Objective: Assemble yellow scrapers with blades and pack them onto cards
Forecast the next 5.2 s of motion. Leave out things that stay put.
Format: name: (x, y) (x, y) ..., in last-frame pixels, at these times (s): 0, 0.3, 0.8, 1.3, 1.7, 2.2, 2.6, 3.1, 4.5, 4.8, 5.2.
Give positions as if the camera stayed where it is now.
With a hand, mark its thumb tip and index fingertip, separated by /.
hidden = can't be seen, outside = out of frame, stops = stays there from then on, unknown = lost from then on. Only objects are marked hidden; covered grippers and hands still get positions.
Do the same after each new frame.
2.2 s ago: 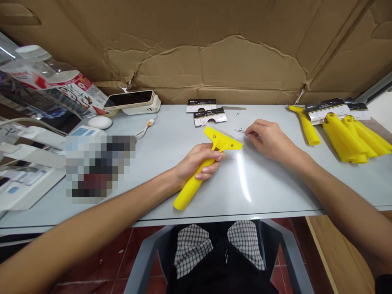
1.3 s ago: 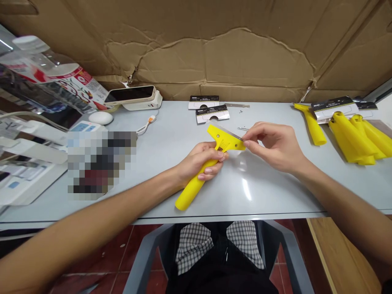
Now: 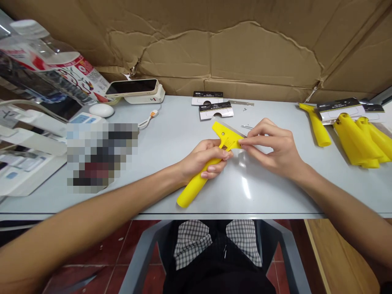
yellow scraper with blade: (213, 161) (212, 160) (212, 160) (212, 159) (211, 159) (210, 157) (208, 153) (209, 155) (207, 152) (206, 151) (205, 149)
clear-handled screwdriver with red collar: (260, 129) (260, 129) (260, 129) (260, 129) (260, 129) (264, 130) (262, 134) (260, 135) hidden (248, 119) (253, 128)
small silver screw: (238, 143) (240, 144) (241, 144) (238, 143) (238, 140) (236, 137) (231, 132) (231, 134) hidden (225, 131) (226, 127)
left hand: (235, 155)/(226, 157) (236, 155)/(226, 158) (235, 156)/(226, 158) (233, 153)/(224, 157) (233, 152)/(222, 152) (231, 149)/(221, 148) (225, 144)/(218, 141) (226, 145)/(219, 144) (222, 143)/(216, 141) stops
right hand: (244, 144)/(238, 148) (245, 142)/(240, 147) (246, 141)/(243, 148) (243, 148)/(238, 148) (272, 120)/(266, 118) (263, 131)/(257, 131) (261, 137)/(253, 136) (258, 137)/(249, 136) unknown

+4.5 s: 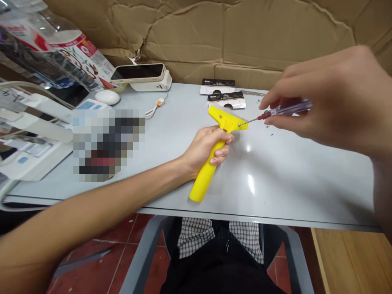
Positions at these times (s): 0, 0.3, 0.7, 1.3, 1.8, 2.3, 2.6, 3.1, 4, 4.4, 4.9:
clear-handled screwdriver with red collar: hidden (269, 112) (268, 124) (276, 119) (275, 121) (275, 122) (275, 120) (274, 121) (274, 128) (274, 123) (273, 122)

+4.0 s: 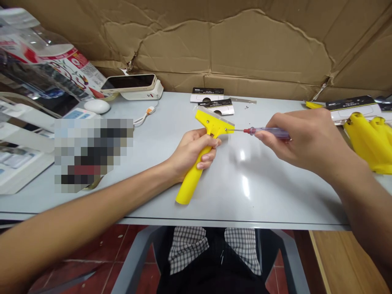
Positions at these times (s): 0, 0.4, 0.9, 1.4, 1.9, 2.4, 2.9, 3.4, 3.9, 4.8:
right hand: (255, 135)/(268, 135) (263, 128)/(269, 128) (268, 131)/(263, 124) (267, 134)/(261, 123) (265, 137)/(260, 125) (266, 137)/(262, 125) (260, 136)/(266, 130) (262, 130)/(264, 126) (260, 137)/(261, 128) (255, 144)/(246, 140)

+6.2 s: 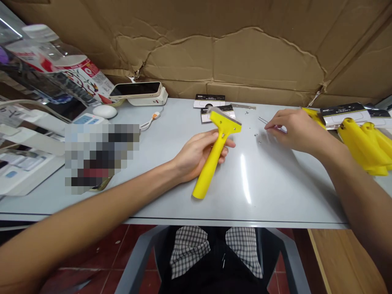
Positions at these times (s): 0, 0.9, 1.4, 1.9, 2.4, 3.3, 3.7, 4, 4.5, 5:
small silver fastener: (260, 143) (257, 142) (255, 141) (245, 139) (237, 143) (240, 146) hidden hidden hidden hidden
left hand: (224, 133)/(226, 135) (236, 142)/(224, 131) (236, 144)/(230, 137) (239, 147)/(231, 140) (239, 152)/(232, 142) (240, 156)/(234, 146) (232, 149)/(222, 124) (228, 148)/(218, 115) (218, 155)/(237, 141) (222, 153)/(238, 141)
right hand: (269, 130)/(264, 132) (264, 142)/(258, 146) (261, 142)/(259, 145) (242, 140)/(245, 144) (242, 141)/(241, 145) (238, 148)/(245, 138) (240, 143)/(246, 132) (241, 142)/(245, 134) (242, 140)/(247, 132) (242, 137)/(249, 132)

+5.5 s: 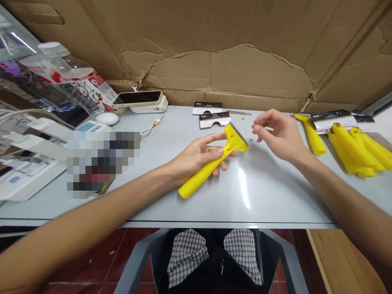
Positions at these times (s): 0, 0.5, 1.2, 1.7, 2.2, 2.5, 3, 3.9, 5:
yellow scraper with blade: (220, 158) (217, 155) (221, 166) (223, 169) (224, 169) (224, 169) (224, 166) (222, 163) (219, 162)
clear-handled screwdriver with red collar: (269, 134) (269, 134) (269, 134) (269, 134) (269, 134) (269, 134) (269, 134) (269, 134) (251, 136)
small silver fastener: (251, 140) (250, 140) (235, 145) (234, 145) (234, 145) (234, 145) (235, 144) (230, 140) (225, 138)
left hand: (229, 149)/(231, 137) (226, 145)/(223, 134) (232, 157)/(231, 149) (234, 158)/(233, 152) (235, 159)/(232, 153) (234, 159)/(232, 154) (232, 156)/(231, 149) (230, 153)/(227, 145) (226, 150)/(224, 142)
right hand: (252, 130)/(254, 128) (254, 139)/(249, 142) (237, 146)/(234, 146) (232, 147)/(233, 144) (231, 150)/(238, 138) (230, 151)/(239, 137) (231, 144)/(238, 137) (272, 121)/(277, 120) (254, 139)/(244, 138)

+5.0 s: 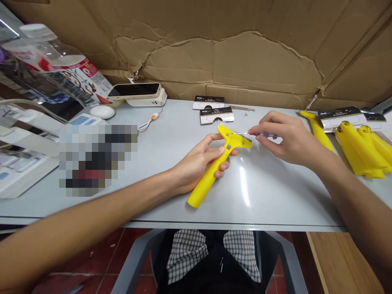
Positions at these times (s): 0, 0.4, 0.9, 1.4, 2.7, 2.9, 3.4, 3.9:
right hand: (258, 137)/(248, 135) (258, 138)/(248, 136) (266, 134)/(249, 135) (264, 138)/(249, 140) (263, 136)/(254, 133) (259, 136)/(258, 135) (260, 139)/(259, 134) (270, 143)/(253, 125)

